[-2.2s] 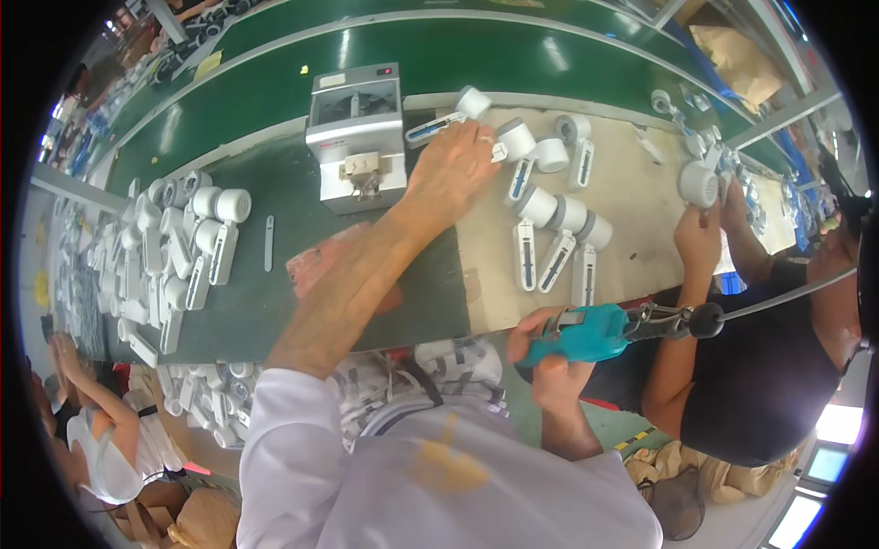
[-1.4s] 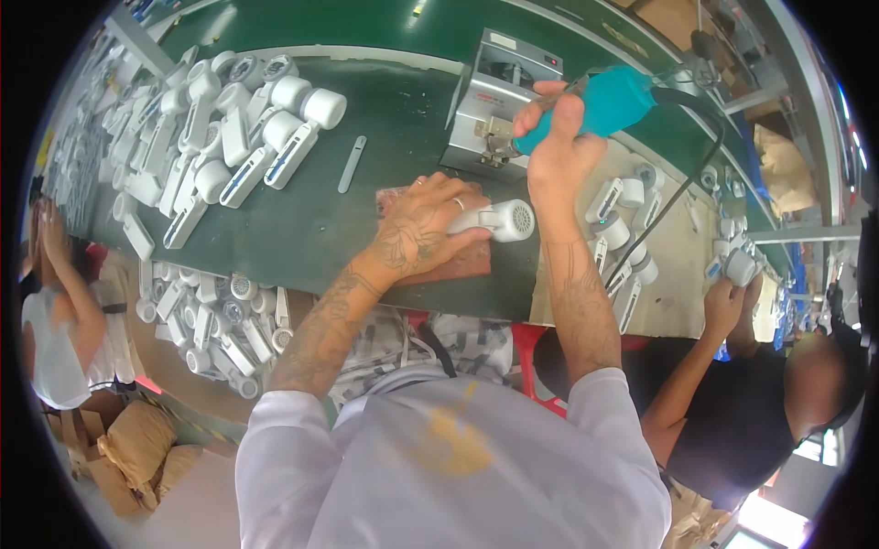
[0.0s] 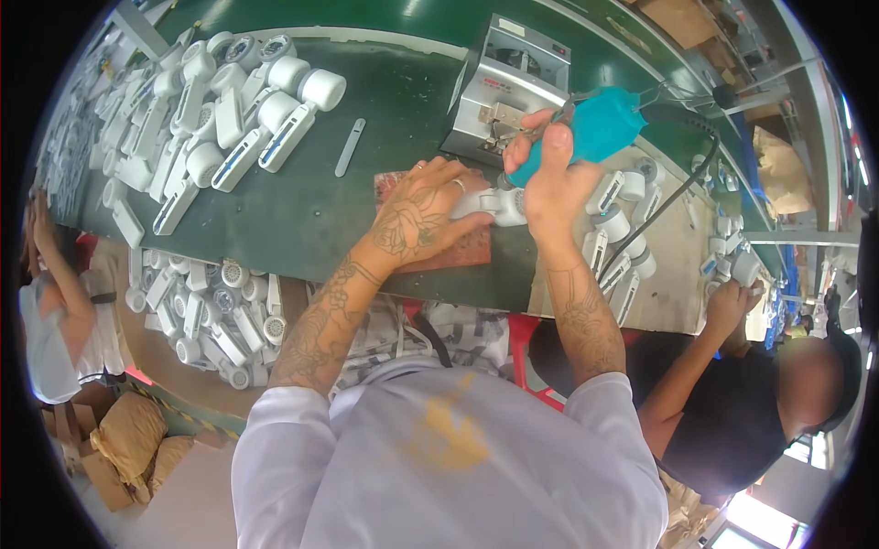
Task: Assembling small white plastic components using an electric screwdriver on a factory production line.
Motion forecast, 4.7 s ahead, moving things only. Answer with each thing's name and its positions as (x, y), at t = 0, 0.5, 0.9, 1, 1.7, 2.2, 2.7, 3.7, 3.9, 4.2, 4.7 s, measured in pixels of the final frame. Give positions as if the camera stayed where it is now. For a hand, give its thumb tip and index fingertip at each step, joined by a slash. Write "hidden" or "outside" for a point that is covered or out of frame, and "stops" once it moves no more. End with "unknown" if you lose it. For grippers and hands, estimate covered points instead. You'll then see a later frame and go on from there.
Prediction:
teal electric screwdriver: (582, 135) (576, 134) (583, 89) (583, 87) (591, 172) (580, 203) (636, 300) (642, 269) (643, 181) (605, 97) (597, 117)
white handheld fan: (603, 237) (603, 237) (603, 237) (603, 237) (603, 237) (603, 237) (603, 237) (520, 231) (491, 200) stops
left hand: (486, 218)/(479, 188) (485, 215)/(470, 185) (481, 210)/(479, 187) (480, 209)/(480, 185) (482, 208)/(484, 186) (455, 236)/(467, 211) (130, 123)/(112, 118) (509, 237)/(505, 215) (474, 209)/(475, 184) (480, 221)/(479, 189) (481, 222)/(479, 187)
right hand: (556, 121)/(530, 122) (547, 125)/(523, 133) (557, 79)/(534, 81) (555, 78)/(532, 85) (562, 163)/(535, 165) (522, 203)/(526, 200) (633, 322)/(591, 277) (638, 268)/(604, 235) (635, 181)/(582, 144) (574, 82)/(548, 81) (550, 101)/(531, 110)

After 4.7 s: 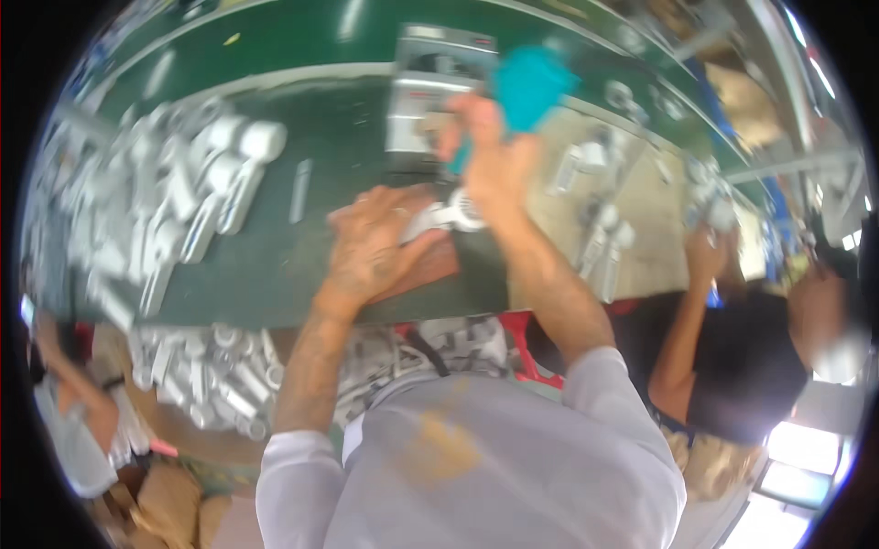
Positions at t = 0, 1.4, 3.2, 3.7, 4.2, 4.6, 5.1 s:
teal electric screwdriver: (516, 102) (493, 81) (595, 266) (614, 304) (612, 286) (566, 246) (541, 220)
white handheld fan: (510, 102) (510, 102) (510, 102) (515, 90) (545, 165) (450, 236) (440, 245)
left hand: (434, 235)/(423, 201) (425, 229)/(417, 199) (55, 313)/(47, 292) (510, 108)/(504, 110) (526, 182)/(527, 161) (434, 259)/(437, 233) (445, 261)/(439, 235)
right hand: (462, 101)/(449, 114) (460, 79)/(444, 87) (598, 285)/(538, 258) (606, 333)/(567, 292) (609, 303)/(571, 267) (549, 262)/(516, 228) (532, 248)/(479, 183)

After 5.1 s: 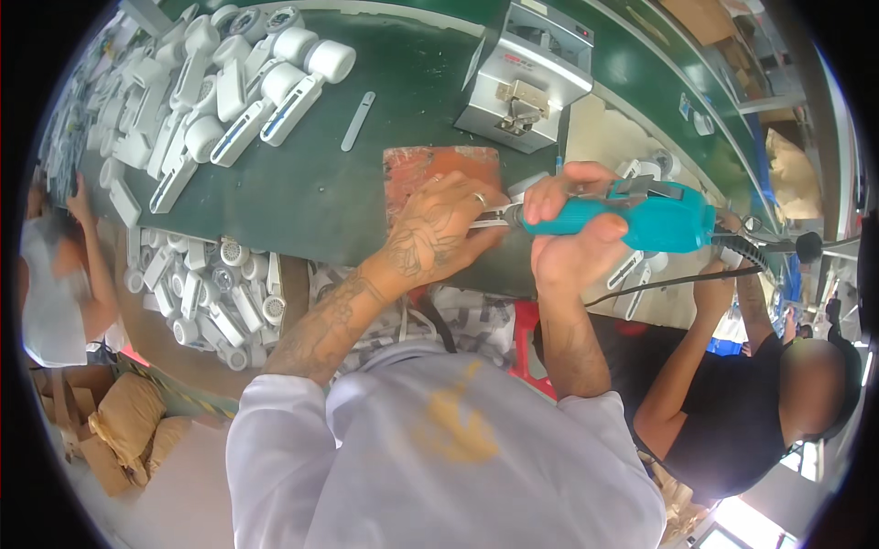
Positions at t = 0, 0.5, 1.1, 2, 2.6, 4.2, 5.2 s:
teal electric screwdriver: (625, 218) (624, 211) (650, 144) (627, 135) (618, 138) (592, 130) (601, 173)
white handheld fan: (500, 214) (498, 211) (502, 208) (501, 199) (498, 187) stops
left hand: (497, 233)/(500, 204) (498, 230)/(497, 203) (490, 222)/(497, 189) (495, 216)/(496, 179) (493, 204)/(493, 167) (478, 191)/(481, 163) (486, 199)/(492, 163)
right hand: (616, 241)/(568, 163) (603, 223)/(563, 156) (636, 139)/(590, 100) (616, 128)/(576, 108) (589, 126)/(563, 112) (556, 128)/(547, 125) (555, 162)/(538, 170)

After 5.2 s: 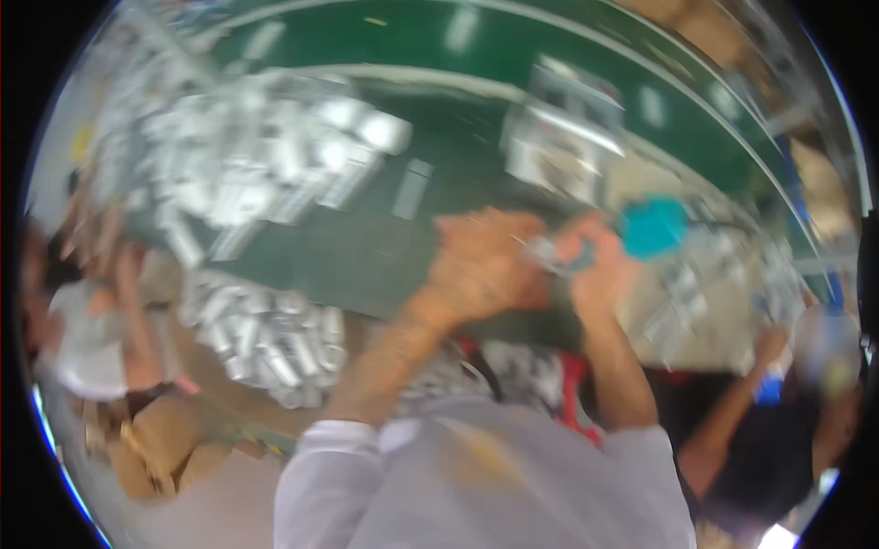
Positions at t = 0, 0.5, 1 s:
teal electric screwdriver: (632, 233) (682, 319) (664, 355)
white handheld fan: (540, 253) (436, 195) hidden
left hand: (531, 264)/(534, 230) (422, 227)/(413, 198) (224, 106)/(217, 91)
right hand: (589, 228)/(575, 235) (695, 331)/(649, 287) (647, 358)/(624, 330)

